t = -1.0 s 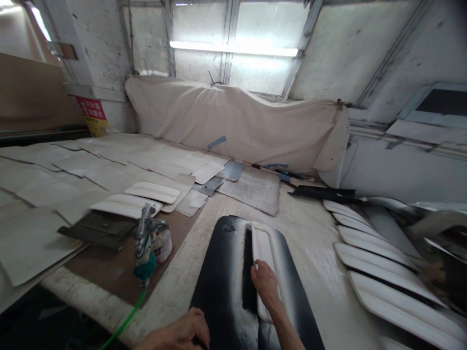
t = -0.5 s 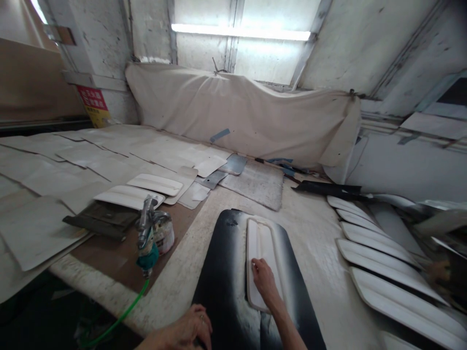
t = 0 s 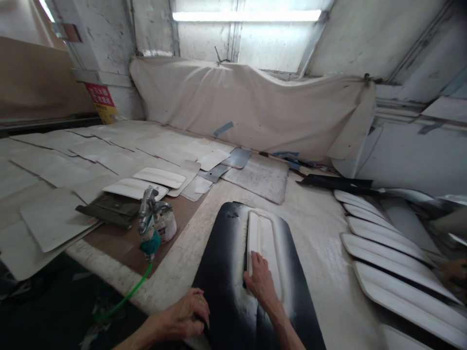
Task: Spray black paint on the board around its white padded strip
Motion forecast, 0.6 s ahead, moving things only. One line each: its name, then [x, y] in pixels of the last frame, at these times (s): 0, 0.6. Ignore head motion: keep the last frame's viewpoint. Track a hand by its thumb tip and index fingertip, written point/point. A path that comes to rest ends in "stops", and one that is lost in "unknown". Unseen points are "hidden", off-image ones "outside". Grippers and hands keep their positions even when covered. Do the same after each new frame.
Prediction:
left hand: [201, 332]/[210, 333] [203, 346]/[210, 345]
right hand: [251, 272]/[252, 255] [267, 268]/[264, 259]

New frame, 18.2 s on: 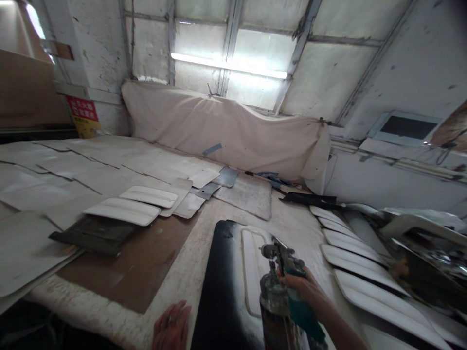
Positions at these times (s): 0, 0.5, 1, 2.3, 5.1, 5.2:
spray gun with paint cup and green hose: [283, 287] [306, 348] [301, 344] outside [148, 236] [148, 236]
left hand: [181, 322]/[189, 308] [185, 322]/[190, 309] [184, 325]/[190, 312] [181, 327]/[189, 315] outside/[248, 347] outside
right hand: [285, 279]/[280, 275] outside outside outside outside/[289, 340] outside/[291, 342]

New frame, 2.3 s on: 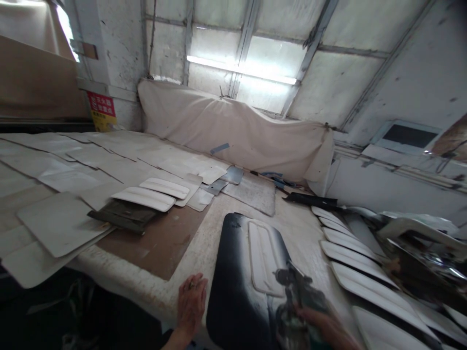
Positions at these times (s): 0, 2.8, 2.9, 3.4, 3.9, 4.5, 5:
spray gun with paint cup and green hose: [298, 306] [171, 217] stops
white padded strip on olive fabric panel: [265, 257] [265, 257] [265, 257] [265, 257] [265, 257] [275, 231] [280, 230]
black masking board with cutout: [239, 276] [239, 276] [239, 276] [241, 269] [245, 236] [238, 239] [232, 231]
left hand: [202, 289]/[207, 281] [247, 325]/[255, 310] [246, 343]/[252, 320] [244, 232]/[242, 233] [237, 192]/[236, 193] [231, 211]/[225, 222] [215, 196]/[214, 197]
right hand: [294, 297]/[291, 295] [293, 324]/[289, 307] [293, 332]/[290, 310] [295, 342]/[291, 317] [295, 284]/[293, 279] [282, 230]/[281, 228] unknown

